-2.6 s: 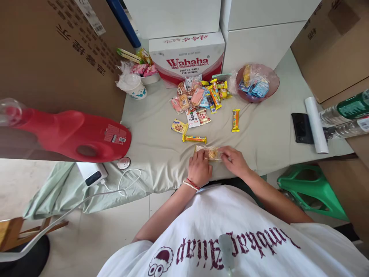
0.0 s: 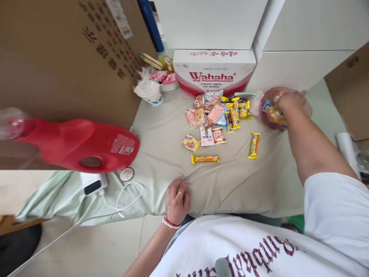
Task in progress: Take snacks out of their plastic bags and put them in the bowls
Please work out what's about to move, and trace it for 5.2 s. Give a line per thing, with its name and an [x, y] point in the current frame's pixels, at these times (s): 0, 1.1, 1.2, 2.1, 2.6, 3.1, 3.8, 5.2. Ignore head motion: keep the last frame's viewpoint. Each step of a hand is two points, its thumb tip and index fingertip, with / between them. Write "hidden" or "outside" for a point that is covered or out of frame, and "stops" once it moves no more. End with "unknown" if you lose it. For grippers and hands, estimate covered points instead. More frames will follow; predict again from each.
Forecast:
white paper cup with blue print: [152, 94] [184, 112] [229, 149] [250, 185] outside hidden hidden hidden
crumpled wad of plastic wrap: [146, 86] [186, 110] [231, 148] [238, 180] [240, 185] [241, 191] [284, 69] [261, 92]
left hand: [184, 190]/[188, 186] [191, 128]/[189, 122] [228, 168]/[236, 163] [245, 189]/[247, 179] unknown

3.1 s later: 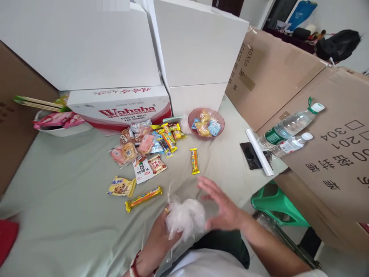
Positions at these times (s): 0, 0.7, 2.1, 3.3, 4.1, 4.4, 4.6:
crumpled wad of plastic wrap: [186, 218] [191, 99] [183, 116] stops
white bowl of pink snacks and sticks: [62, 122] [62, 122] [64, 129] [79, 182] stops
clear plastic sheet: hidden hidden hidden [195, 187] [183, 214] [209, 201] [228, 203]
clear plastic sheet: hidden hidden hidden hidden [175, 207] [165, 215] [167, 195]
left hand: [184, 224]/[179, 205] [124, 236]/[128, 223] [74, 145]/[62, 136] [150, 227]/[163, 225] [175, 229]/[169, 216] [155, 239]/[147, 237] [161, 207]/[150, 206]
right hand: [203, 229]/[199, 185] [190, 105]/[192, 93] unknown

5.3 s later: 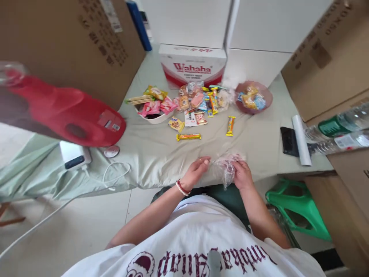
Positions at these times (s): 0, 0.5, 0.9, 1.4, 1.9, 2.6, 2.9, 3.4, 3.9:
clear plastic sheet: [227, 167] [206, 161] [203, 160] [218, 150] [203, 151] [206, 148] [208, 147] [214, 147] [213, 150]
left hand: [209, 160]/[211, 160] [182, 146]/[188, 153] [180, 142]/[192, 140] [192, 149]/[191, 151] [176, 161]/[175, 153] [183, 132]/[184, 133] [190, 141]/[189, 136] [201, 161]/[202, 148] [194, 158]/[197, 148]
right hand: [229, 161]/[230, 159] [217, 158]/[220, 155] [222, 156]/[213, 144] [219, 144]/[221, 144] [219, 140]/[225, 143] [220, 141]/[224, 140] [218, 141]/[222, 138] [234, 136]/[234, 132] [225, 172]/[221, 158]

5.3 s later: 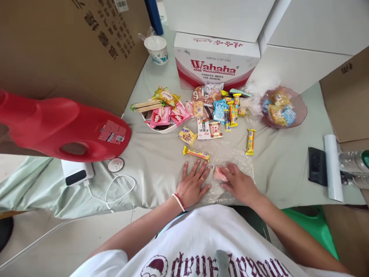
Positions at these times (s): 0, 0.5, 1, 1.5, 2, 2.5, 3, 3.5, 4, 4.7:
clear plastic sheet: [226, 175] [226, 175] [226, 175] [226, 175] [226, 175] [226, 175] [226, 175] [226, 175] [226, 175] [223, 183]
pink snack packet: [222, 174] [224, 178] [224, 178] [224, 178] [228, 180] [218, 170] [222, 171] [218, 170] [216, 171] [224, 175]
pink snack packet: [190, 109] [192, 108] [192, 111] [220, 175] [227, 176] [216, 167] [222, 169] [217, 168] [216, 170] [225, 174]
left hand: [210, 185]/[211, 167] [209, 186]/[211, 168] [209, 186]/[210, 167] [207, 183]/[207, 165] [206, 187]/[204, 166] [205, 187]/[201, 164] [191, 177]/[194, 166] [196, 186]/[205, 180] [199, 181]/[200, 165] [188, 192]/[203, 185]
right hand: [228, 181]/[225, 169] [191, 110]/[190, 106] [192, 111]/[194, 109] [225, 188]/[220, 177] [233, 184]/[225, 171] [225, 176]/[218, 163] [236, 195]/[233, 191] [222, 174]/[216, 165] [222, 174]/[214, 165] [235, 213]/[232, 195]

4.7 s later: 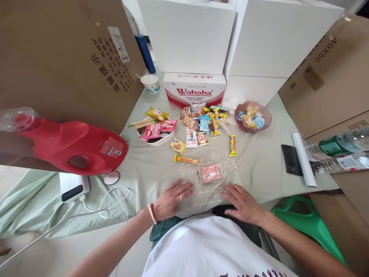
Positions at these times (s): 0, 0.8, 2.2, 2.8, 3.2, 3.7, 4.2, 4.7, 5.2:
clear plastic sheet: [212, 183] [210, 174] [209, 172] [214, 172] [203, 165] [211, 160] [271, 113] [260, 119] [260, 119]
clear plastic sheet: [227, 125] [227, 125] [227, 125] [227, 125] [227, 125] [227, 125] [227, 125] [226, 128] [219, 150]
pink snack packet: [210, 175] [210, 175] [205, 171] [212, 172] [203, 165] [211, 160] [271, 113] [260, 119] [260, 119]
pink snack packet: [210, 173] [210, 173] [205, 171] [212, 171] [203, 164] [211, 159] [271, 112] [260, 119] [260, 119]
left hand: [180, 196]/[193, 187] [190, 190]/[194, 167] [191, 168]/[190, 169] [210, 180]/[213, 173] [206, 179]/[211, 174] [174, 200]/[184, 190] [175, 199]/[185, 189] [178, 185]/[183, 181] [220, 148]/[214, 143]
right hand: [225, 209]/[220, 193] [228, 161]/[225, 163] [210, 180]/[201, 178] [228, 177]/[229, 174] [209, 167]/[206, 168] [217, 166]/[212, 158] [273, 106]/[270, 110] [228, 132]/[227, 130] [229, 164]/[223, 164]

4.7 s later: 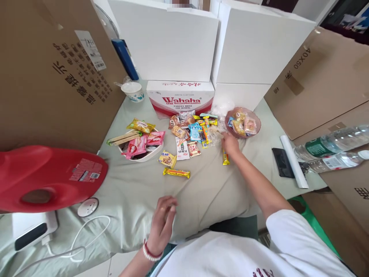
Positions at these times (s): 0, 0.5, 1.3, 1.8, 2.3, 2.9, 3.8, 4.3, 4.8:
clear plastic sheet: [217, 136] [212, 163] [207, 176] [208, 183] [207, 183] [210, 187] [206, 208] [204, 201] [204, 201]
orange cracker packet: [179, 132] [179, 132] [179, 132] [179, 132] [179, 132] [179, 132] [179, 132] [177, 132] [200, 168]
left hand: [170, 208]/[176, 203] [213, 160]/[207, 154] [192, 174]/[193, 179] [179, 195]/[191, 196] [192, 189]/[185, 196] [188, 198]/[189, 181] [197, 197]/[198, 181] [200, 205]/[193, 182] [202, 206]/[189, 179]
right hand: [220, 141]/[218, 138] [224, 176]/[218, 177] [217, 170]/[218, 171] [234, 179]/[231, 183] [242, 190]/[226, 188] [232, 186]/[226, 183] [215, 210]/[205, 210] [183, 137]/[185, 130] [206, 173]/[200, 159]

